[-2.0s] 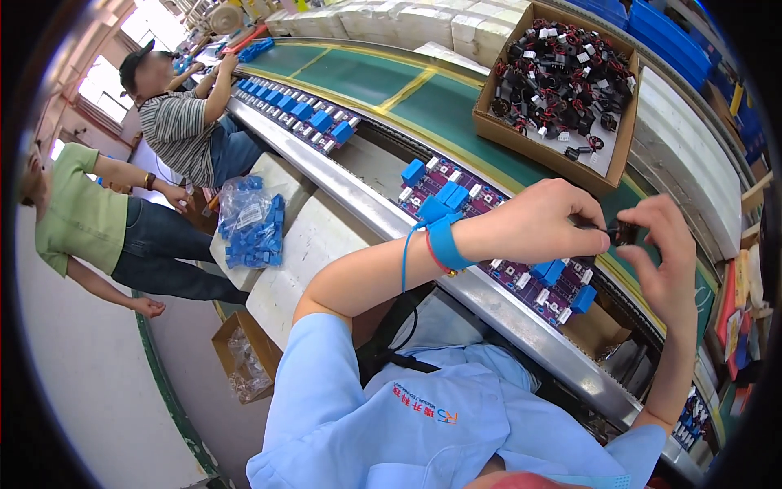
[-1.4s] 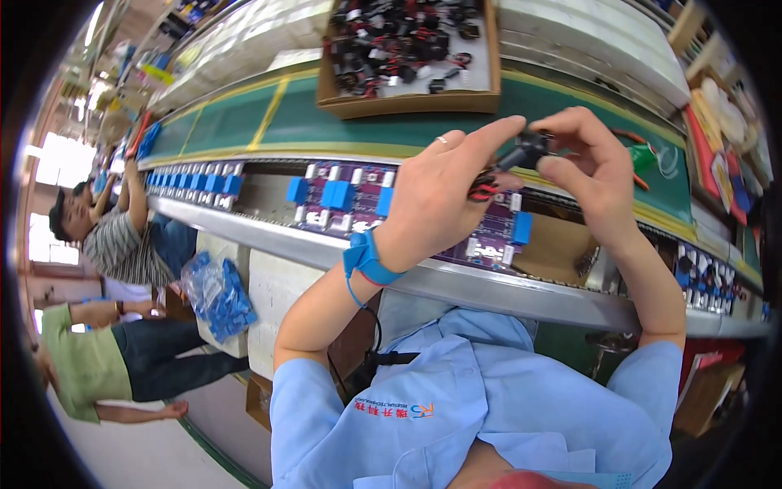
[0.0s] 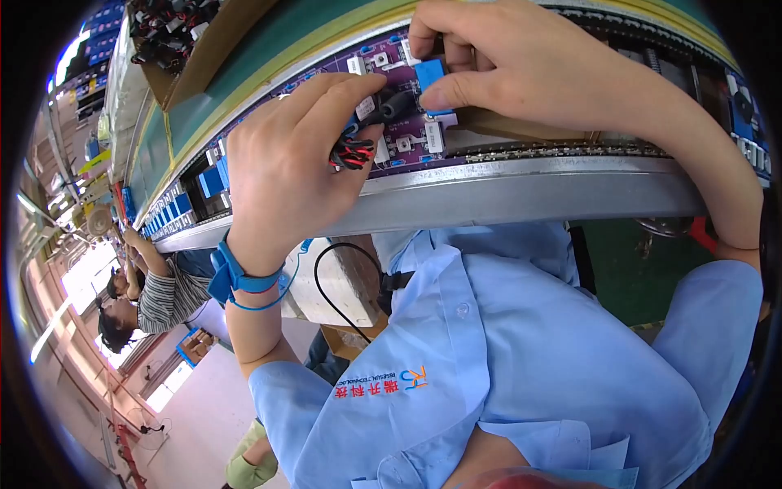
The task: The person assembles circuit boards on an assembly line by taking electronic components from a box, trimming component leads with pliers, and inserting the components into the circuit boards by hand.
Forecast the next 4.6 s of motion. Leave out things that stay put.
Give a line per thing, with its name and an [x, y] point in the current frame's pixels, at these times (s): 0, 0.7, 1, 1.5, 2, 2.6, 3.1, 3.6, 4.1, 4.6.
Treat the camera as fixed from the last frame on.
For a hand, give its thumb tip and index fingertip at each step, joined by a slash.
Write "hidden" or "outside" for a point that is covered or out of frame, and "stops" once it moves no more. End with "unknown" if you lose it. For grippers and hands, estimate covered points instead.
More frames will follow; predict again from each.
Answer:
purple circuit board panel: [354, 112] [367, 114] [368, 109] [438, 85] [450, 98] stops
black coil component with red wires: [391, 106] [401, 106] [407, 98] [443, 93] [497, 89] stops
black coil component with red wires: hidden hidden hidden [213, 1] outside [134, 60] [292, 69] [337, 15] [382, 105] [396, 106]
left hand: [363, 127]/[382, 85] [368, 127]/[388, 87] [375, 117]/[396, 77] [510, 88]/[510, 57] [357, 118]/[322, 53] [223, 51]/[250, 13] [344, 81]/[363, 65] [367, 54]/outside [365, 124]/[379, 83] [369, 124]/[387, 86]
right hand: [432, 100]/[442, 57] [413, 98]/[436, 66] [416, 92]/[434, 58] outside outside [226, 10]/outside [437, 12]/outside outside outside [541, 91]/[559, 54]

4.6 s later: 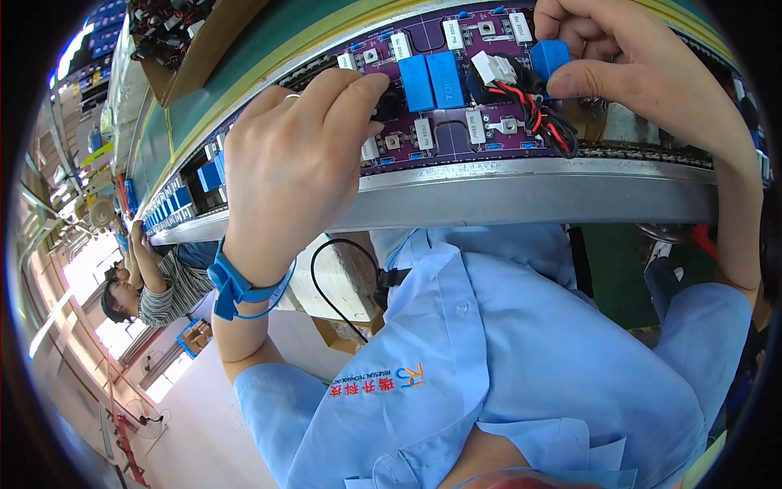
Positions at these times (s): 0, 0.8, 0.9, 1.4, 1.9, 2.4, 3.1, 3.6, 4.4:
purple circuit board panel: [437, 95] [530, 83] [531, 91] [675, 99] [737, 117] hidden hidden hidden hidden
purple circuit board panel: [220, 165] [220, 165] [220, 165] [228, 180] [280, 133] [362, 118] stops
black coil component with red wires: hidden hidden hidden hidden hidden [170, 36] [148, 20] [175, 106] [235, 15]
left hand: [360, 122]/[377, 85] [462, 73]/[477, 38] [499, 57]/[515, 33] [213, 155]/[170, 152] [255, 147]/[220, 141] [168, 47]/[158, 32] [134, 36]/[135, 8] [221, 125]/[269, 80] [214, 35]/[217, 12]
right hand: [535, 88]/[556, 50] [628, 198]/[626, 146] [534, 256]/[503, 229] [605, 109]/[575, 85] [672, 97]/[660, 86] [738, 116]/[732, 110] unknown

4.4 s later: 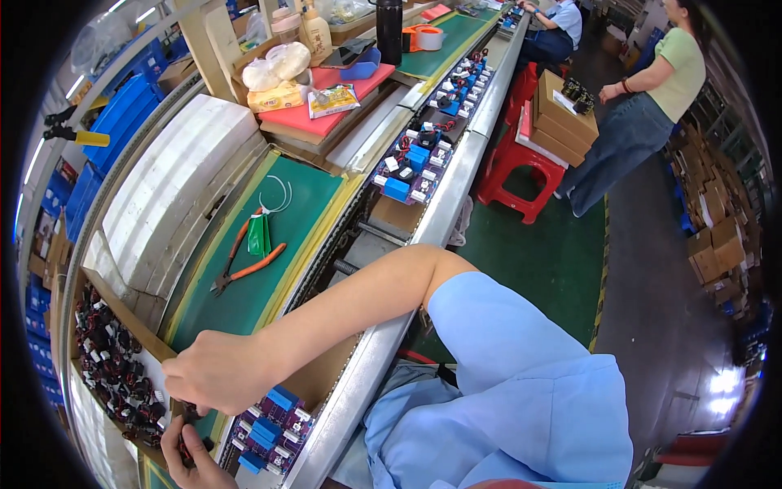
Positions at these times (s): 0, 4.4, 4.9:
black coil component with red wires: [189, 416] [299, 411] [315, 406]
left hand: [184, 426]/[175, 413] [289, 431]/[282, 408] [329, 433]/[317, 417]

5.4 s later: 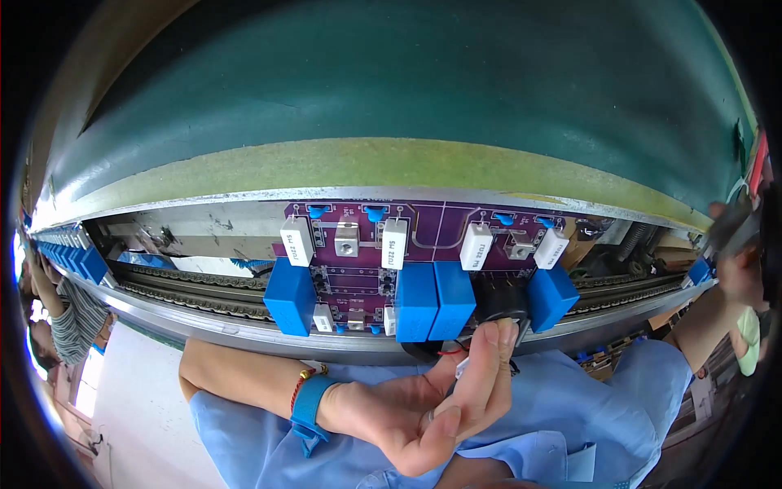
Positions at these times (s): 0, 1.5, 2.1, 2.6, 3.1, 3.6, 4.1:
black coil component with red wires: [501, 302] [501, 293] [535, 306] [504, 293] [515, 298] [494, 301] [542, 291]
orange-handled pliers: [733, 226] [577, 281] [663, 330] [587, 256] [602, 252] [592, 289] [647, 252]
left hand: [479, 365]/[482, 330] [482, 348]/[478, 322] [473, 355]/[498, 332] [456, 345]/[474, 329] [461, 340]/[483, 323] [450, 348]/[466, 330] [522, 379]/[523, 326]
right hand: [734, 240]/[725, 176] [564, 222]/[608, 127] [601, 179]/[691, 134] [684, 125]/[711, 131] [707, 130]/[724, 149] [735, 209]/[740, 234] [750, 225]/[755, 226]

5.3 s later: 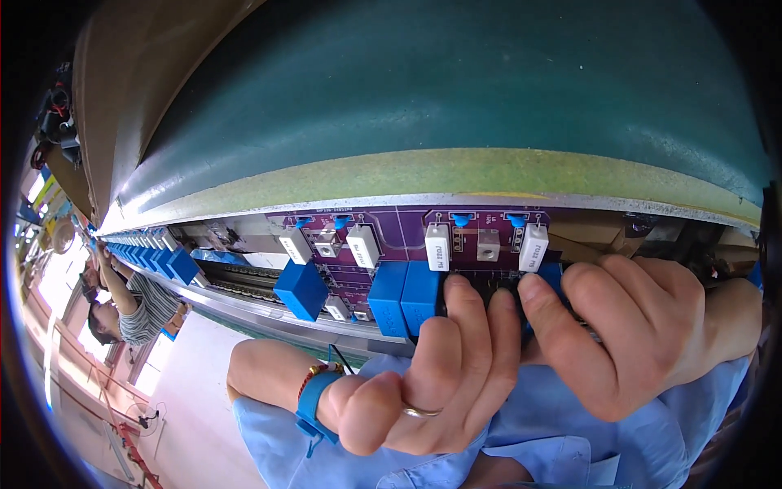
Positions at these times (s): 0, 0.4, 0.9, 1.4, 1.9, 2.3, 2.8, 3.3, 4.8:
purple circuit board panel: [406, 269] [405, 257] [426, 269] [402, 251] [516, 234] [528, 375] stops
black coil component with red wires: [486, 291] [495, 310] [524, 310] [508, 300] [544, 382] [567, 452] stops
left hand: [479, 326]/[489, 284] [462, 323]/[462, 285] [487, 335]/[512, 297] [461, 325]/[490, 281] [608, 286]/[657, 228] [525, 347]/[585, 481] [248, 271]/[123, 275] unknown
right hand: [527, 327]/[548, 281] [539, 339]/[549, 270] [572, 356]/[588, 286] [569, 339]/[582, 273] unknown

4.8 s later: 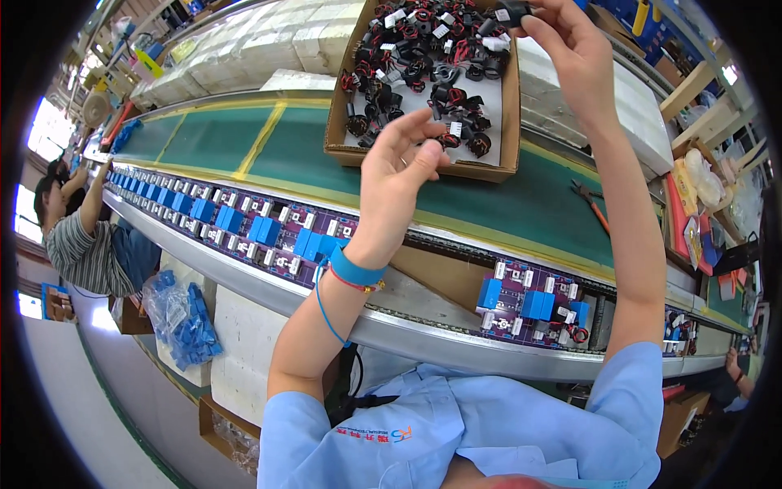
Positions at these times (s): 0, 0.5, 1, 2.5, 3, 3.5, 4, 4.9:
purple circuit board panel: [535, 306] [535, 306] [535, 306] [491, 303] [485, 298] [481, 296] [476, 297] [539, 304]
black coil component with red wires: [513, 15] [535, 200] [554, 256] [495, 296] [492, 294] [492, 295] [492, 297] [531, 301]
left hand: [435, 144]/[430, 113] [499, 189]/[500, 177] [527, 270]/[520, 259] [476, 300]/[502, 283] [475, 298]/[501, 283] [477, 300]/[503, 285] [478, 300]/[503, 286] [514, 310]/[544, 286]
right hand: [571, 38]/[553, 8] [565, 201]/[555, 186] [555, 287]/[547, 245] [561, 305]/[561, 293] [553, 315]/[553, 303] [554, 323]/[554, 312] [556, 333]/[556, 322] [626, 322]/[627, 308]

